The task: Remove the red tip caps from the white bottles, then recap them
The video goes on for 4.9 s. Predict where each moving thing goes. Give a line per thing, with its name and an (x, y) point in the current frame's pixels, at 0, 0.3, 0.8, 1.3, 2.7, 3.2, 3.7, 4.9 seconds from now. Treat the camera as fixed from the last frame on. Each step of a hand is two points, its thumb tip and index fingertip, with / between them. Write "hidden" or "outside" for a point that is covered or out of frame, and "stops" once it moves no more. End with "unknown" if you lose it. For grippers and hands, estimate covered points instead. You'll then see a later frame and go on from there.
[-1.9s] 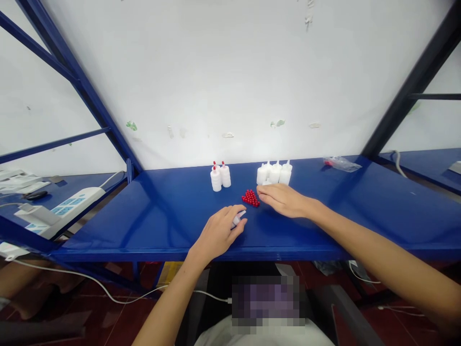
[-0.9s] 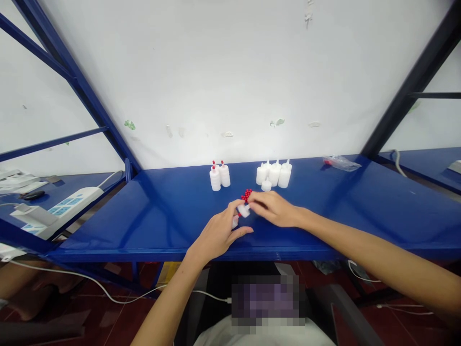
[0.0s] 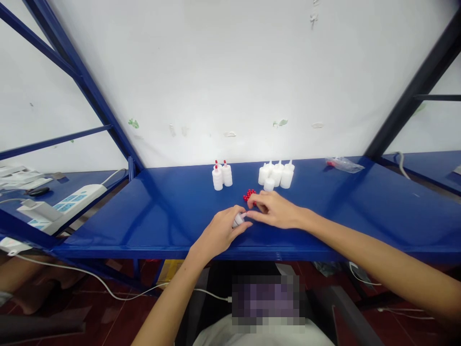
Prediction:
red tip cap: hidden hidden hidden hidden (245, 210) hidden hidden (265, 200)
left hand: (250, 223)/(248, 219) (250, 223)/(248, 224) (248, 222)/(250, 217) (251, 225)/(250, 217) (246, 222)/(246, 216) (248, 224)/(247, 225) (245, 226)/(242, 231) (244, 219)/(246, 218)
right hand: (248, 212)/(253, 212) (248, 217)/(253, 222) (268, 196)/(271, 199) (265, 201)/(263, 201) (251, 203)/(264, 207) (245, 214)/(255, 221) (246, 220)/(257, 228) (268, 201)/(267, 203)

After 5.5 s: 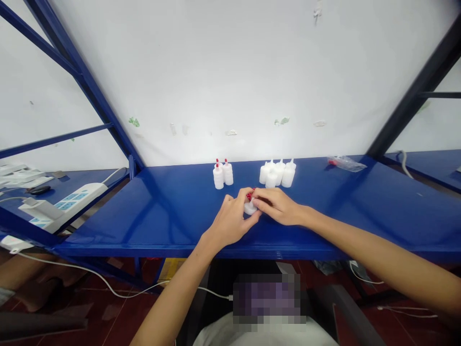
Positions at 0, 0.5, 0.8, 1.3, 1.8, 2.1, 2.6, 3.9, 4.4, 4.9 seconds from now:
small white bottle: (250, 208) (279, 176) (279, 176) hidden hidden hidden hidden hidden hidden hidden
small white bottle: (218, 178) (219, 179) (217, 181) (221, 203) (235, 215) (241, 220) (238, 215) (238, 215) (244, 214) (280, 184)
red tip cap: hidden (217, 165) (214, 170) (222, 193) (240, 206) (249, 212) (263, 199) hidden hidden hidden
left hand: (260, 212)/(257, 195) (221, 170)/(215, 166) (220, 177)/(214, 173) (227, 205)/(228, 200) (241, 217)/(239, 216) (244, 222)/(243, 220) (243, 218)/(247, 203) (244, 217)/(246, 207) (249, 221)/(246, 207) (243, 214)/(242, 211)
right hand: (254, 203)/(258, 209) (277, 165)/(278, 171) (276, 168)/(279, 174) (272, 169)/(277, 175) (249, 217)/(251, 210) (248, 216)/(253, 216) (265, 196)/(272, 199) (257, 198)/(261, 201) (252, 212)/(254, 215) (282, 185)/(289, 190)

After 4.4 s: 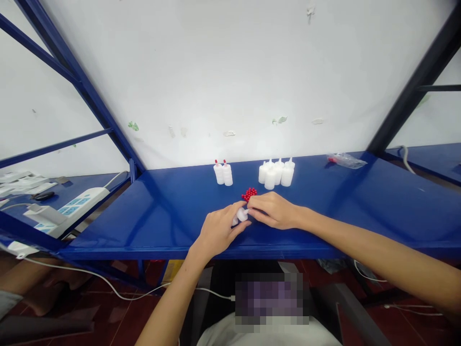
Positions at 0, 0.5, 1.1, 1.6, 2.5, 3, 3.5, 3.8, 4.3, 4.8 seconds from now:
small white bottle: (242, 214) (279, 184) stops
small white bottle: hidden (233, 214) (238, 223) (234, 217) (243, 212) (286, 177) hidden hidden hidden hidden
red tip cap: hidden hidden hidden hidden hidden (237, 208) (244, 212) (247, 215) hidden hidden
left hand: (248, 221)/(245, 208) (242, 214)/(241, 211) (243, 221)/(241, 225) (239, 216)/(239, 216) (249, 222)/(247, 208) (238, 213)/(233, 223) (242, 218)/(240, 218) (247, 221)/(243, 223) (243, 218)/(245, 213) (244, 218)/(243, 217)
right hand: (250, 212)/(254, 215) (282, 184)/(289, 189) (245, 221)/(252, 224) (264, 199)/(270, 202) (251, 210)/(256, 214) (286, 173)/(291, 181) (257, 199)/(259, 197) (246, 219)/(250, 221) (259, 196)/(268, 202) (261, 201)/(264, 202)

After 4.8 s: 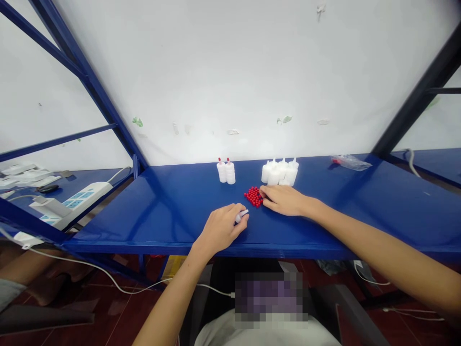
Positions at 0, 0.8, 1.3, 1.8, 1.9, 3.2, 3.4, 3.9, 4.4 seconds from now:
small white bottle: (240, 216) (284, 173) (290, 176) hidden hidden hidden hidden hidden hidden
small white bottle: hidden hidden hidden (238, 214) (238, 216) (241, 215) (241, 214) (290, 177) (290, 178)
red tip cap: hidden hidden hidden (244, 206) (244, 208) (264, 199) hidden hidden hidden
left hand: (247, 216)/(246, 215) (251, 218)/(246, 220) (237, 212)/(231, 231) (248, 217)/(251, 205) (250, 220)/(252, 206) (252, 218)/(247, 217) (249, 218)/(247, 214) (241, 215)/(245, 214) (243, 217)/(247, 212)
right hand: (264, 199)/(267, 201) (284, 176)/(289, 183) (288, 172)/(293, 178) (260, 199)/(261, 197) (253, 211)/(253, 204) (267, 201)/(267, 202) (260, 200)/(262, 202) (288, 170)/(289, 175) (286, 169)/(289, 174)

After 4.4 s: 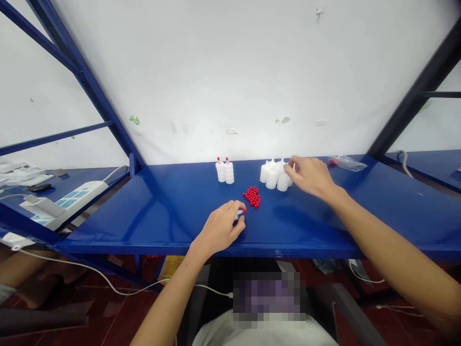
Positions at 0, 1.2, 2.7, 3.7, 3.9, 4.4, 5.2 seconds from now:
small white bottle: (238, 213) (240, 216) (278, 192) hidden hidden hidden hidden
small white bottle: (221, 172) (221, 172) (219, 168) (224, 190) (238, 217) (239, 213) (242, 215)
red tip cap: (245, 210) (264, 197) hidden hidden hidden hidden hidden
red tip cap: hidden hidden hidden (229, 184) (247, 215) hidden hidden
left hand: (242, 216)/(246, 212) (249, 218)/(246, 213) (226, 164)/(223, 157) (225, 187)/(229, 190) (242, 219)/(244, 220) (240, 216)/(243, 210) (246, 218)/(246, 212)
right hand: (285, 169)/(287, 174) (265, 200)/(270, 202) (280, 188)/(286, 193) (251, 194)/(253, 195) (245, 221)/(249, 216) (262, 193)/(270, 199) (263, 199)/(268, 201)

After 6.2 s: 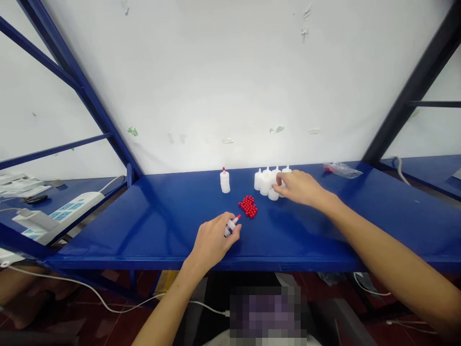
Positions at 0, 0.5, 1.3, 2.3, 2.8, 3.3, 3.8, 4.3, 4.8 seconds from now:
small white bottle: (230, 227) (233, 225) (233, 225) (282, 188) hidden hidden hidden hidden hidden
small white bottle: hidden hidden hidden hidden (232, 227) (235, 226) (233, 227) (238, 220) (282, 187)
red tip cap: hidden hidden hidden (231, 221) (241, 219) hidden hidden hidden hidden
left hand: (238, 225)/(235, 225) (237, 230)/(243, 227) (239, 226)/(240, 220) (227, 220)/(229, 237) (242, 229)/(243, 225) (236, 227)/(244, 216) (238, 226)/(241, 218) (240, 229)/(241, 206) (238, 224)/(240, 222)
right hand: (273, 185)/(279, 187) (244, 221)/(255, 229) (260, 209)/(263, 210) (279, 182)/(280, 183) (240, 225)/(245, 224) (253, 205)/(266, 213) (258, 213)/(264, 211) (247, 218)/(250, 221) (279, 179)/(281, 182)

